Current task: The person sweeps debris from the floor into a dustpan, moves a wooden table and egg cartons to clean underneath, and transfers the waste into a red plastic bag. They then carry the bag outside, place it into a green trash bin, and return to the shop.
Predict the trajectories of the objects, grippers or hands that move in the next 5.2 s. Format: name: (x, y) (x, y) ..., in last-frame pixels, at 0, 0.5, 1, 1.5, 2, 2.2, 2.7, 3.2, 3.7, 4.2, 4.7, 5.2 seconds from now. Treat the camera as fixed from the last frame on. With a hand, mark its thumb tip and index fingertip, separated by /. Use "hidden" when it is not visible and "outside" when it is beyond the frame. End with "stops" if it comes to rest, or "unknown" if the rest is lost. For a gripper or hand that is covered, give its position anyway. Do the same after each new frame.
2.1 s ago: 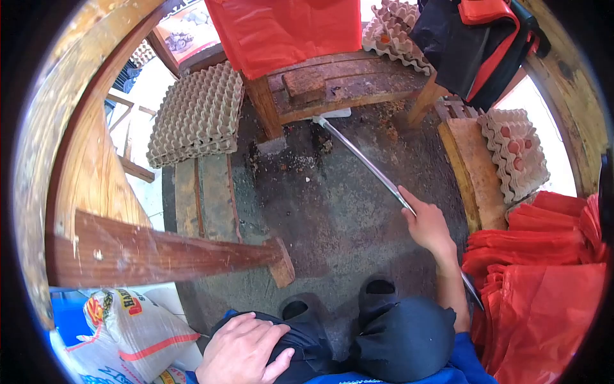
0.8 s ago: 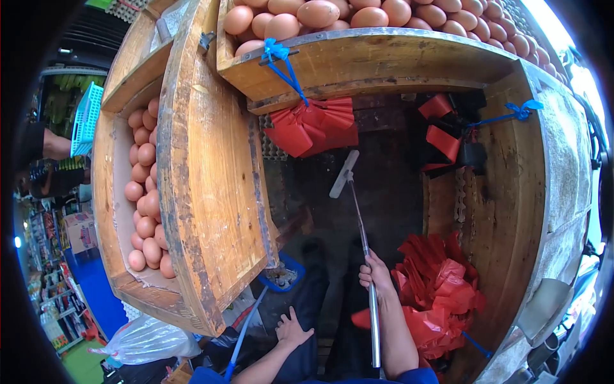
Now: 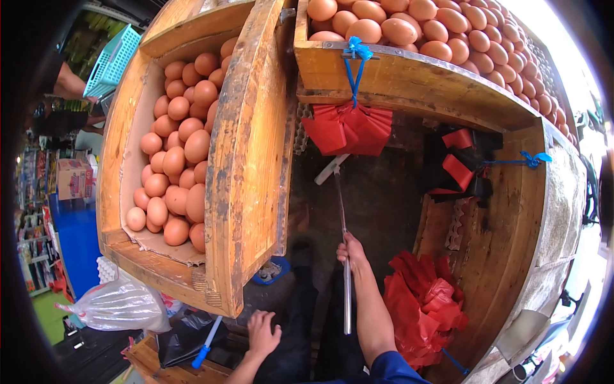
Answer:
metal-handled broom with white head: (344, 230) (373, 270) (377, 297) (400, 281) (393, 245) (388, 242) (379, 255) (372, 266) (371, 274) (377, 270) (387, 264) (386, 261)
blue long-handled dustpan: (270, 270) (259, 271) (251, 273) (269, 279) (323, 276) (331, 272) (330, 265) (329, 266) (329, 264) (328, 266) (331, 262) (335, 260)
left hand: (280, 327)/(272, 314) (203, 364)/(180, 341) (214, 348)/(204, 338) (241, 367)/(241, 365) (296, 372)/(296, 366) (318, 365)/(315, 357) (350, 350)/(342, 342) (350, 351)/(343, 344) (350, 352)/(344, 345) (347, 354)/(342, 346) (347, 352)/(342, 344) (349, 351)/(345, 342)
right hand: (346, 234)/(343, 231) (377, 295)/(376, 286) (381, 325)/(381, 314) (403, 297)/(401, 285) (396, 256)/(399, 241) (391, 252)/(393, 236) (384, 270)/(384, 254) (375, 279)/(379, 264) (373, 288)/(374, 271) (377, 280)/(378, 264) (382, 280)/(382, 271) (380, 276)/(386, 261)

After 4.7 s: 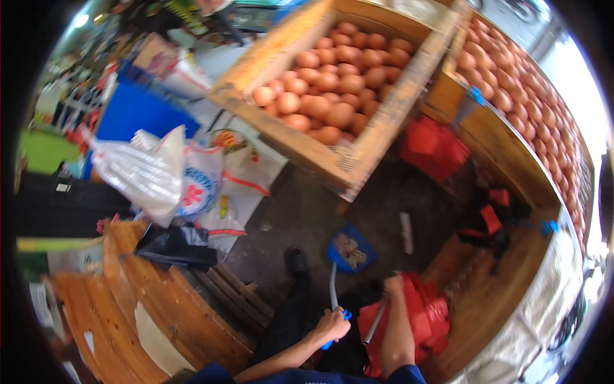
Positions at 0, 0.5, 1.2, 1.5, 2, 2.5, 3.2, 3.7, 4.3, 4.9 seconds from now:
metal-handled broom with white head: (396, 276) (403, 267) (404, 322) (399, 313) (382, 289) (356, 290) (357, 286) (349, 291) (347, 289) (339, 292)
left hand: (343, 320)/(340, 313) (345, 319)/(342, 312) (349, 325)/(340, 316) (323, 318)/(322, 306) (254, 244)/(257, 241) (329, 282)/(326, 283) (340, 286)/(335, 288) (346, 290)/(341, 297) (354, 290)/(345, 302) (346, 295)/(339, 299)
right hand: (386, 287)/(389, 280) (393, 276)/(402, 268) (414, 335)/(408, 318) (393, 318)/(398, 311) (391, 288)/(383, 279) (359, 288)/(361, 277) (352, 290)/(361, 286) (345, 299)/(354, 294) (335, 302)/(337, 299) (326, 306)/(316, 309)

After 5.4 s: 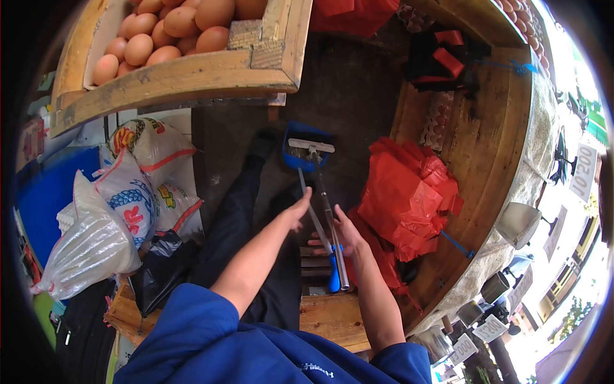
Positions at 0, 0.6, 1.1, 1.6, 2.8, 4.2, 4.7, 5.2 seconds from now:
metal-handled broom with white head: (325, 202) (325, 220) (320, 244) (324, 241) (324, 241) (324, 241) hidden hidden
blue long-handled dustpan: (306, 149) (315, 164) (318, 205) (324, 204) (324, 204) (324, 204) (324, 204) hidden
left hand: (313, 188)/(303, 203) (228, 168)/(235, 169) (142, 245)/(141, 239) (137, 257)/(140, 243) (148, 101)/(145, 95) (199, 155)/(197, 150) unknown
right hand: (338, 205)/(315, 221) (325, 243)/(310, 248) (334, 277)/(318, 270) (283, 281)/(279, 276) (320, 115)/(327, 113) (328, 35)/(347, 33) unknown

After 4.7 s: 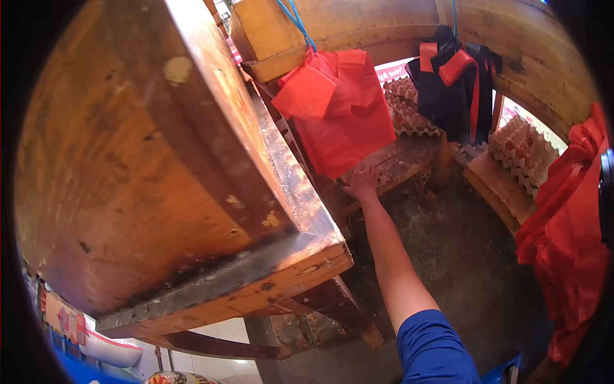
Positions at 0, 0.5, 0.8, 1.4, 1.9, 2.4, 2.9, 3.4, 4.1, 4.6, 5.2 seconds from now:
wooden block: hidden hidden hidden outside (300, 359) (296, 354) stops

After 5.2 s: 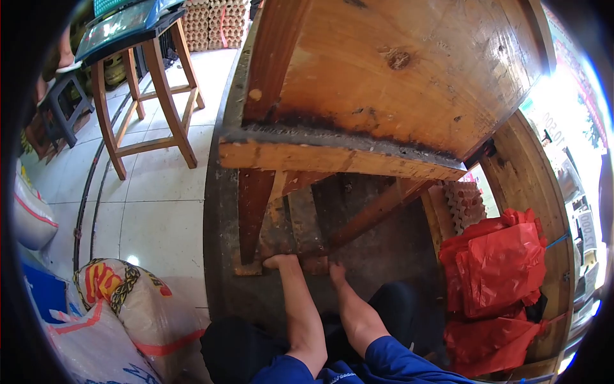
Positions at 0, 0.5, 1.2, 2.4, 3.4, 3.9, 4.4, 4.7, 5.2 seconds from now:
wooden table with egg bin top: hidden (357, 167) (266, 89) stops
stack of cardboard egg trays: hidden hidden hidden (262, 137) (255, 134) (251, 138) (253, 137) (253, 132) (252, 129)
right hand: (328, 261)/(331, 263) (384, 234)/(375, 225) (449, 275)/(451, 252) (296, 151)/(301, 153) (245, 163)/(240, 153) (270, 153)/(265, 135) (265, 159)/(264, 145) (270, 149)/(268, 133) (274, 143)/(269, 124)

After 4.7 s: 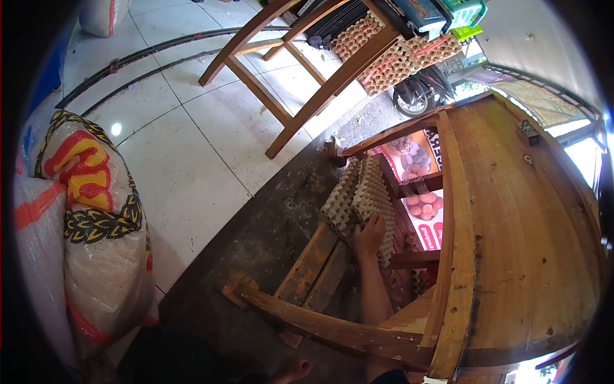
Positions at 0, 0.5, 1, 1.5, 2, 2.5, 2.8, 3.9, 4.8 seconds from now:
stack of cardboard egg trays: (366, 204) (370, 203) (366, 207) (372, 204) (359, 205) (385, 208) (361, 205) stops

